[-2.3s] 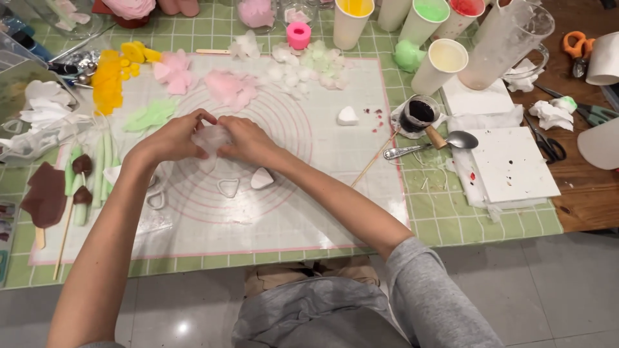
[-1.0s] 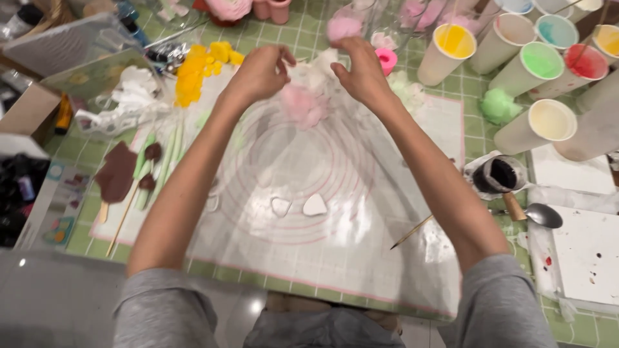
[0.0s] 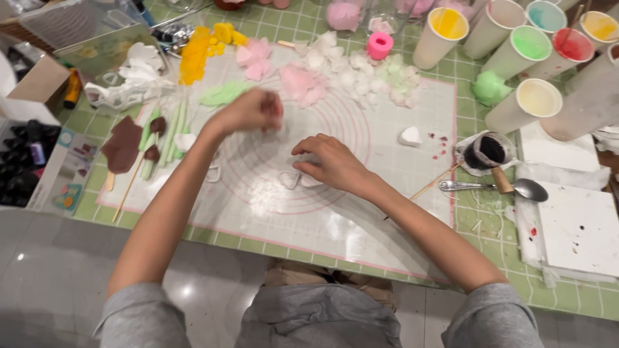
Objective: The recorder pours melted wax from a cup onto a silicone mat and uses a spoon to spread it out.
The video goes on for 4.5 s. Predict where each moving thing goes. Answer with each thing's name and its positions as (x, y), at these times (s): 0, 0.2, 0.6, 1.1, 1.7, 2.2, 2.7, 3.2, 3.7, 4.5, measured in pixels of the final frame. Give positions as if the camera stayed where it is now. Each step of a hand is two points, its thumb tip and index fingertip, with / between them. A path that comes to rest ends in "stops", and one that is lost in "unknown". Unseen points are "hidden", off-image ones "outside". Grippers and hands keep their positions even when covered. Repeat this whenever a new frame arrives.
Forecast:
white petal mold: (309, 180) (309, 180) (309, 180) (293, 169) (318, 195) (191, 152) (197, 156) (200, 159) (202, 154) (203, 137)
white petal mold: (410, 136) (410, 136) (410, 136) (410, 136) (368, 138) (220, 162) (209, 160) hidden hidden hidden
petal outline cutter: (289, 180) (289, 180) (289, 180) hidden hidden (212, 170) (213, 165) hidden hidden hidden
left hand: (278, 123)/(276, 116) (320, 47)/(315, 36) (323, 128)/(328, 107) (283, 188)/(293, 167) (293, 204)/(314, 187) (186, 166)/(179, 149) (188, 170)/(180, 151) (166, 154)/(165, 132) (184, 152)/(174, 134) (117, 81)/(119, 77)
right hand: (298, 167)/(298, 156) (328, 174)/(328, 162) (506, 178)/(510, 168) (434, 155)/(438, 137) (378, 144)/(388, 124) (230, 171)/(224, 150) (206, 188)/(194, 127) (198, 177)/(184, 129) (197, 168)/(183, 131) (195, 135)/(194, 127)

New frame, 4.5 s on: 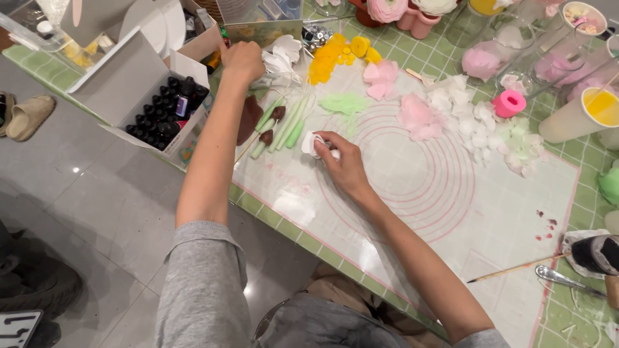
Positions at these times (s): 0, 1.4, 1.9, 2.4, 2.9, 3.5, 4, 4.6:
thin wooden stirring stick: (516, 268) (516, 268) (516, 268) (516, 268) (513, 286) outside (598, 206) (536, 183)
small wax pot with wooden handle: (597, 256) (597, 256) (597, 256) (597, 256) (613, 274) (618, 277) outside outside
left hand: (254, 67)/(256, 64) (291, 178)/(297, 172) (342, 182)/(346, 175) (521, 270)/(547, 284) (527, 283)/(520, 277) outside outside (556, 185)/(556, 194)
right hand: (316, 144)/(315, 135) (332, 143)/(327, 124) (460, 211)/(454, 191) outside outside/(601, 305) outside/(606, 309) outside outside

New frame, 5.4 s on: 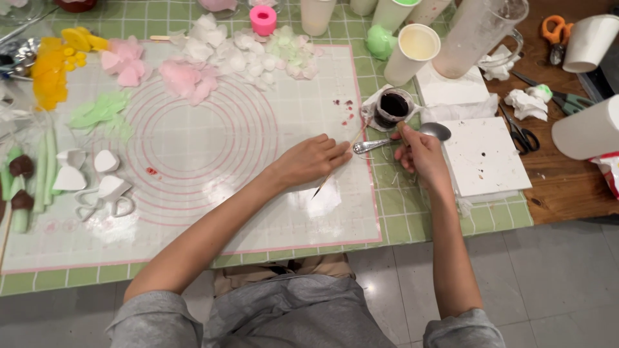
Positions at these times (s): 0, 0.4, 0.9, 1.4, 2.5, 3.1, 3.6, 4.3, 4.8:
small dark dye bottle: hidden hidden hidden outside (280, 189) (345, 93) (428, 62) (417, 66) (416, 68)
black bottle cap: hidden hidden hidden outside (298, 176) (404, 85) (466, 72) (453, 73) (449, 75)
left hand: (331, 163)/(346, 151) (260, 155)/(275, 144) outside outside (277, 172)/(274, 172) (333, 69)/(344, 88) (434, 78)/(424, 59) (427, 80)/(407, 73) (424, 81)/(406, 73)
right hand: (406, 127)/(393, 139) (405, 125)/(418, 127) (265, 142)/(276, 136) (218, 159)/(222, 154) (298, 195)/(290, 159) (407, 97)/(408, 78) (460, 69)/(466, 62) (445, 73)/(452, 67) (442, 75)/(446, 70)

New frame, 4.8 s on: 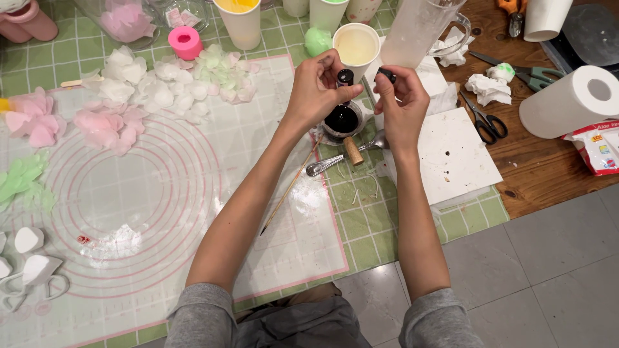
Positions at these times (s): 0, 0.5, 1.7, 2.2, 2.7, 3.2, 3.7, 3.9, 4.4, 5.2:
thin wooden stirring stick: (289, 187) (289, 187) (289, 187) (289, 187) (289, 187) (289, 187) (289, 187) (289, 187) (289, 187) (290, 157)
small dark dye bottle: (345, 77) (342, 78) (195, 161) (141, 180) (126, 185) (133, 181) outside outside hidden hidden
black bottle cap: (387, 75) (380, 77) (174, 144) (125, 142) (109, 144) (77, 189) outside hidden hidden hidden
left hand: (360, 88)/(338, 83) (357, 88)/(337, 82) (196, 189)/(215, 152) (178, 201)/(138, 178) (159, 198)/(108, 183) (154, 194)/(129, 181) outside outside (136, 243)/(147, 230) (294, 186)/(295, 183)
right hand: (379, 77)/(383, 70) (371, 82)/(377, 71) (200, 158)/(139, 126) (133, 156)/(171, 128) (113, 159)/(112, 114) (97, 197)/(36, 158) (34, 264)/outside (154, 232)/(137, 205) (394, 151)/(390, 157) (368, 160)/(347, 171)

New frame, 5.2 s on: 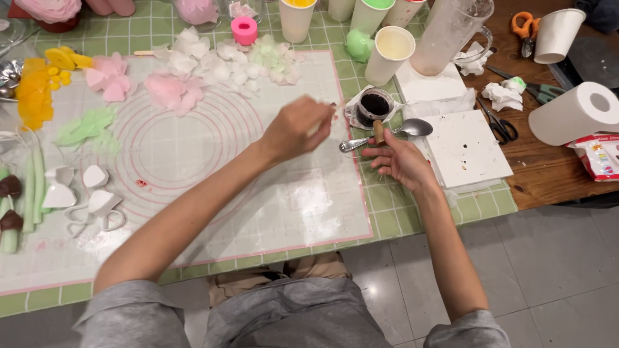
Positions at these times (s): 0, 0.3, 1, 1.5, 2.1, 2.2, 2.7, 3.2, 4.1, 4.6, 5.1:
thin wooden stirring stick: (327, 114) (357, 70) (290, 69) (208, 91) (209, 105) (214, 107) (208, 109) (215, 109) (220, 113) (226, 116) (228, 117)
small wax pot with wooden handle: (373, 106) (375, 104) (304, 106) (242, 111) (246, 116) (247, 118) (248, 121) (250, 122) (251, 120) (254, 118) (255, 115)
left hand: (330, 131)/(332, 127) (359, 66)/(361, 68) (297, 73)/(293, 75) (218, 93)/(216, 98) (219, 102)/(220, 109) (220, 104)/(220, 112) (217, 106)/(218, 115) (226, 110)/(224, 114) (226, 110)/(225, 117) (238, 119)/(235, 120) (239, 119)/(237, 119)
right hand: (389, 130)/(369, 142) (384, 127)/(371, 132) (330, 127)/(316, 135) (268, 132)/(259, 141) (273, 137)/(263, 146) (274, 139)/(264, 147) (274, 142)/(265, 151) (276, 143)/(266, 151) (278, 140)/(268, 148) stops

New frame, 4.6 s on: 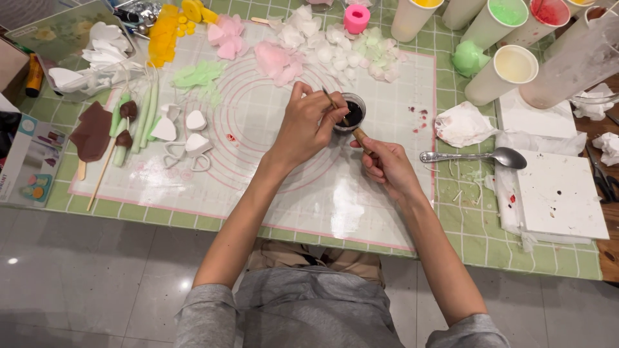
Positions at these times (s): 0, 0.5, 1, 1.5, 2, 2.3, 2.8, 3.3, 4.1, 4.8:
thin wooden stirring stick: (335, 105) (337, 107) (339, 108) (343, 102) (348, 94) (353, 88) (354, 71) (350, 67) (357, 76) (392, 71)
small wax pot with wooden handle: (348, 113) (350, 110) (353, 110) (353, 112) (350, 114) (349, 116) (346, 115) (348, 112) (351, 112) (359, 120)
left hand: (344, 112)/(341, 111) (345, 111)/(344, 111) (350, 111)/(344, 111) (352, 104)/(347, 108) (353, 97)/(348, 101) (358, 97)/(354, 97) (356, 79)/(350, 82) (360, 77)/(355, 85) (365, 87)/(359, 92) (405, 79)/(398, 84)

